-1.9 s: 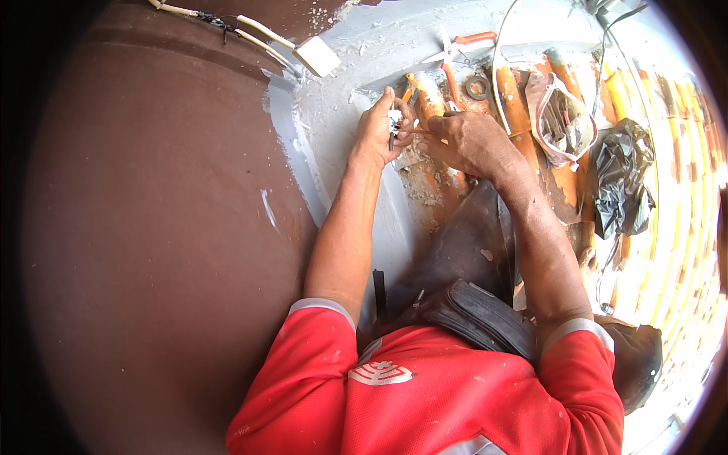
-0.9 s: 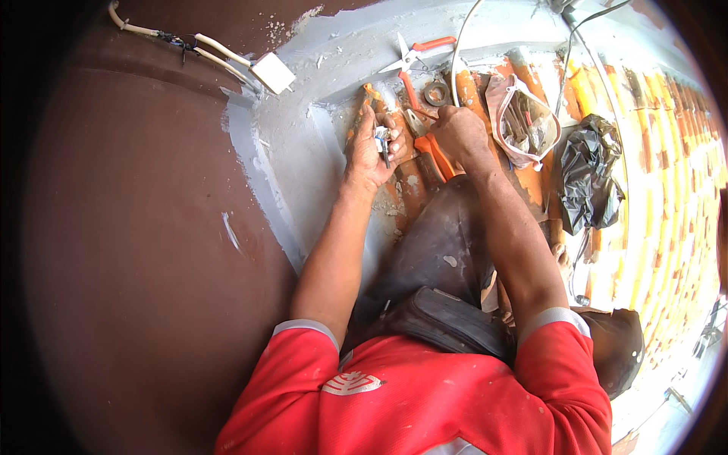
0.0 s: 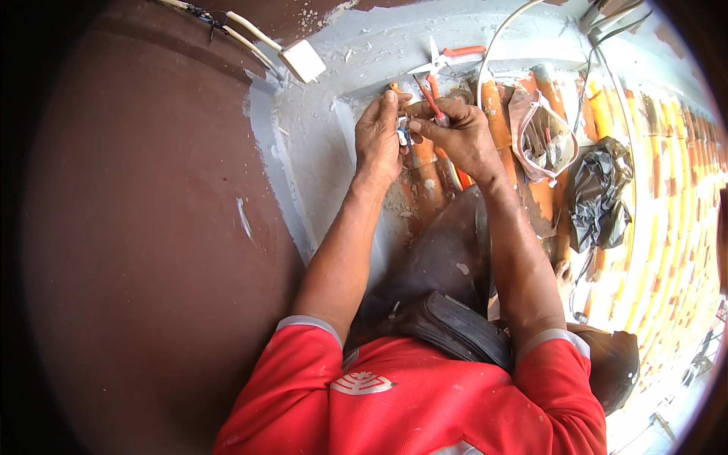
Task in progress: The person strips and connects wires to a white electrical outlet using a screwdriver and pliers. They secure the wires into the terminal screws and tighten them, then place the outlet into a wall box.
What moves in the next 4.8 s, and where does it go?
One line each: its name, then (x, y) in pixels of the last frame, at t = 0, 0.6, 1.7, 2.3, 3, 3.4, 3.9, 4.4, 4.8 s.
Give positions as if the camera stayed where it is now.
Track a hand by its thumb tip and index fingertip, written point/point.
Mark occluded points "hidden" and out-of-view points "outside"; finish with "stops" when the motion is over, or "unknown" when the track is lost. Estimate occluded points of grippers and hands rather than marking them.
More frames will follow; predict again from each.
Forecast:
white electrical plug insert: (403, 131) (421, 113) (408, 97) (390, 102) (405, 86) (408, 90) (424, 101) (439, 105) (447, 107)
red tester screwdriver: (433, 105) (455, 87) (475, 89) (442, 73) (416, 103) (424, 113) (422, 120) (451, 124) (468, 131)
left hand: (389, 90)/(409, 102) (416, 121)/(425, 95) (406, 107)/(408, 58) (375, 90)/(379, 76) (390, 93)/(387, 70) (392, 98)/(385, 74) (412, 106)/(407, 87) (428, 113)/(420, 93) (433, 115)/(430, 96)
right hand: (410, 123)/(408, 110) (430, 103)/(431, 107) (421, 112)/(429, 93) (465, 97)/(461, 78) (480, 180)/(454, 119) (479, 182)/(458, 129) (453, 208)/(419, 162) (488, 187)/(483, 143) (523, 172)/(518, 138)

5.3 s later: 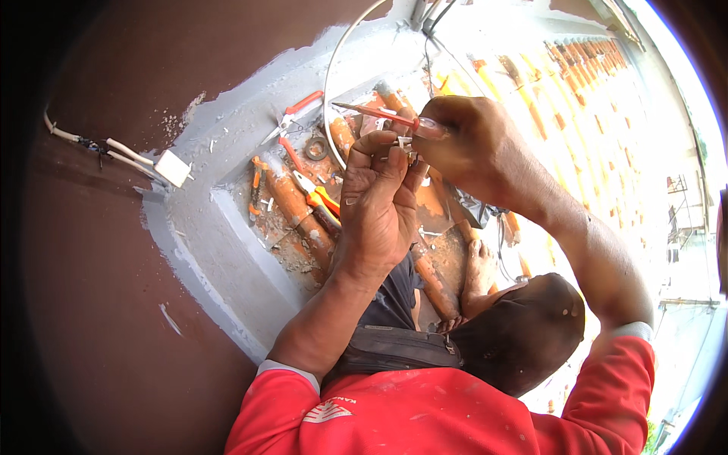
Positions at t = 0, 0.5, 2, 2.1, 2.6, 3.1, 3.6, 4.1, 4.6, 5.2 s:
white electrical plug insert: (403, 143) (484, 169) (445, 152) (444, 152) (448, 152) (449, 166) (438, 174) stops
red tester screwdriver: (392, 117) (493, 152) (481, 174) (482, 172) (480, 174) (475, 177) (462, 186) (465, 186) (461, 186) (456, 189)
left hand: (397, 155)/(392, 134) (475, 170)/(474, 158) (431, 157)/(435, 143) (431, 157)/(434, 144) (437, 159)/(436, 145) (439, 168)/(440, 157) (428, 175)/(432, 165) (423, 177)/(428, 169) (426, 178)/(429, 169) (429, 180)/(430, 172)
right hand: (426, 144)/(435, 137) (500, 170)/(504, 166) (497, 196)/(500, 182) (497, 195)/(500, 181) (496, 201)/(498, 191) (485, 201)/(489, 187) (478, 198)/(471, 178) (471, 190)/(474, 182) (471, 192)/(473, 186) (463, 197)/(461, 190)

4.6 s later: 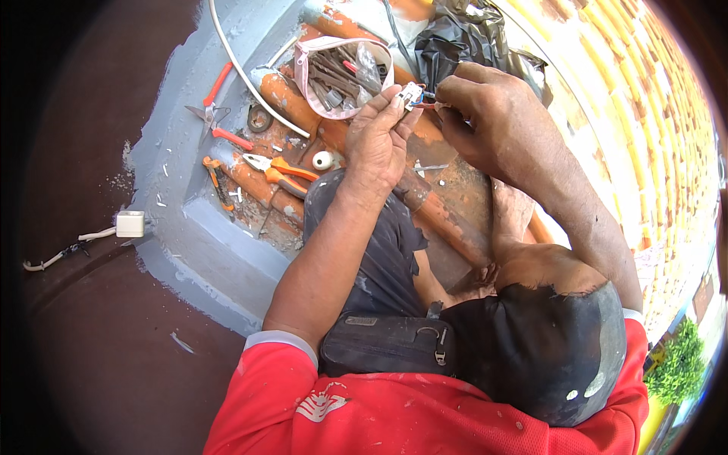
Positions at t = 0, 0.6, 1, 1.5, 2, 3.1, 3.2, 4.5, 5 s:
white electrical plug insert: (411, 96) (412, 98) (412, 103) (418, 107) (418, 102) (252, 187) (252, 185) (248, 190) (237, 200)
red tester screwdriver: (430, 106) (429, 110) (429, 112) (431, 118) (458, 107) (424, 128) (424, 126) (329, 115) (376, 121)
long white cable: (246, 81) (246, 81) (246, 81) (246, 81) (246, 81) (246, 81) (246, 81) (246, 81) (261, 98)
left hand: (396, 102)/(398, 89) (403, 103)/(402, 91) (405, 104)/(406, 93) (416, 106)/(412, 96) (409, 103)/(413, 93) (243, 196)/(240, 187) (244, 195)/(241, 186) (246, 197)/(244, 194) (300, 123)/(294, 129)
right hand: (450, 111)/(451, 101) (440, 122)/(433, 112) (449, 120)/(454, 114) (451, 119)/(450, 101) (483, 105)/(489, 92) (426, 145)/(432, 141) (426, 144)/(432, 140) (354, 124)/(366, 113) (374, 139)/(389, 129)

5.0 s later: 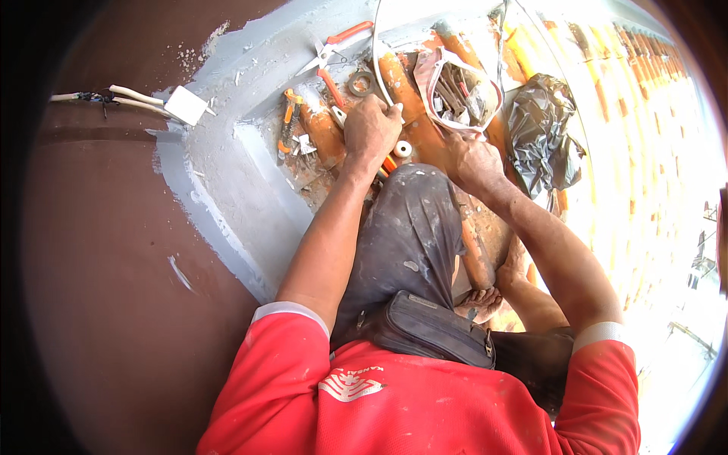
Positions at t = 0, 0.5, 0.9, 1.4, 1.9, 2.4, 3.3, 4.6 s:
red tester screwdriver: (450, 139) (459, 152) (465, 163) stops
red-handled snips: (324, 55) (324, 55) (324, 55) (324, 59) (375, 42) (629, 132) (606, 133) (626, 114)
long white cable: (377, 68) (384, 82) (306, 76) (286, 73) outside (540, 39) (590, 72) (659, 75)
left hand: (392, 108)/(381, 110) (385, 105)/(386, 95) (314, 91)/(316, 82) (293, 92)/(296, 78) (312, 27)/outside (619, 81)/(614, 81) (607, 111)/(607, 109) (636, 95)/(632, 116)
right hand: (446, 152)/(458, 150) (469, 158)/(471, 157) (361, 126)/(369, 127) (322, 83)/(334, 25) (389, 61)/(404, 46) (616, 154)/(624, 145) (590, 146)/(608, 138) (603, 126)/(626, 107)

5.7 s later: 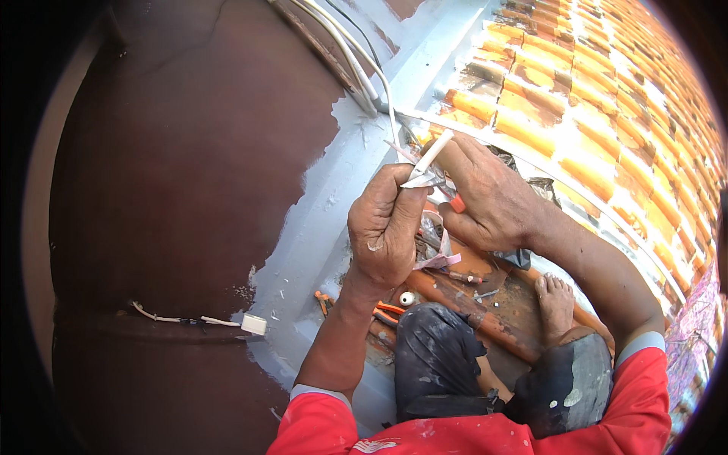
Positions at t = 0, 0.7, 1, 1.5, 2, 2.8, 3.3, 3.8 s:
red-handled snips: (439, 182) (432, 186) (431, 188) (435, 192) (451, 200) (516, 210) (508, 207) (509, 213)
long white cable: (397, 146) (408, 143) (399, 150) (404, 158) (410, 147) (403, 245) (413, 248) (400, 239)
left hand: (416, 185)/(426, 183) (392, 185)/(416, 204) (397, 187)/(418, 200) (399, 193)/(418, 212) (400, 196)/(419, 222) (495, 207)/(495, 213) (493, 210)/(489, 213) (491, 208)/(500, 216)
right hand: (447, 205)/(435, 156) (455, 221)/(427, 189) (446, 220)/(447, 190) (454, 230)/(439, 198) (479, 239)/(458, 233) (516, 238)/(522, 221) (511, 225)/(529, 215) (511, 231)/(524, 221)

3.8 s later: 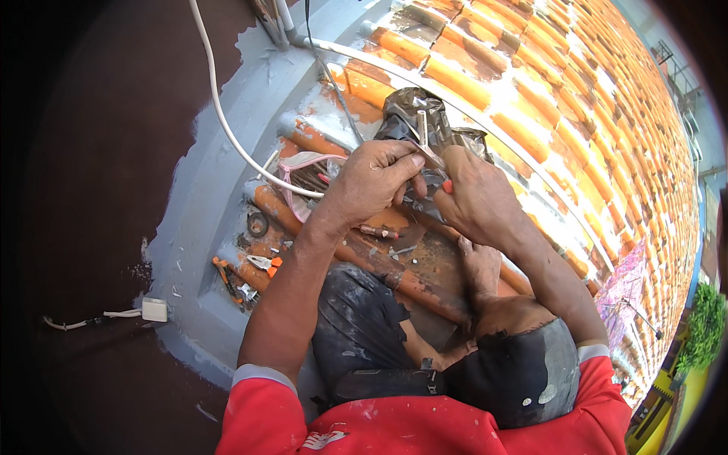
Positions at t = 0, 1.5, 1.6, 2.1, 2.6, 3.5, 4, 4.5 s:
red-handled snips: (437, 163) (425, 164) (423, 164) (430, 181) (455, 248) (465, 246) stops
long white cable: (303, 191) (311, 194) (312, 191) (310, 145) (280, 183) (232, 233) (184, 180) (213, 239)
left hand: (419, 156)/(429, 166) (413, 164)/(408, 170) (414, 163)/(412, 168) (396, 166)/(405, 186) (380, 177)/(379, 188) (286, 299)/(292, 297) (253, 197)/(276, 175) (267, 247)/(265, 231)
right hand: (441, 185)/(457, 173) (434, 192)/(455, 182) (434, 192)/(454, 182) (441, 218)/(422, 204) (455, 265)/(465, 233) (414, 334)/(444, 324) (472, 165)/(467, 144) (251, 248)/(235, 203)

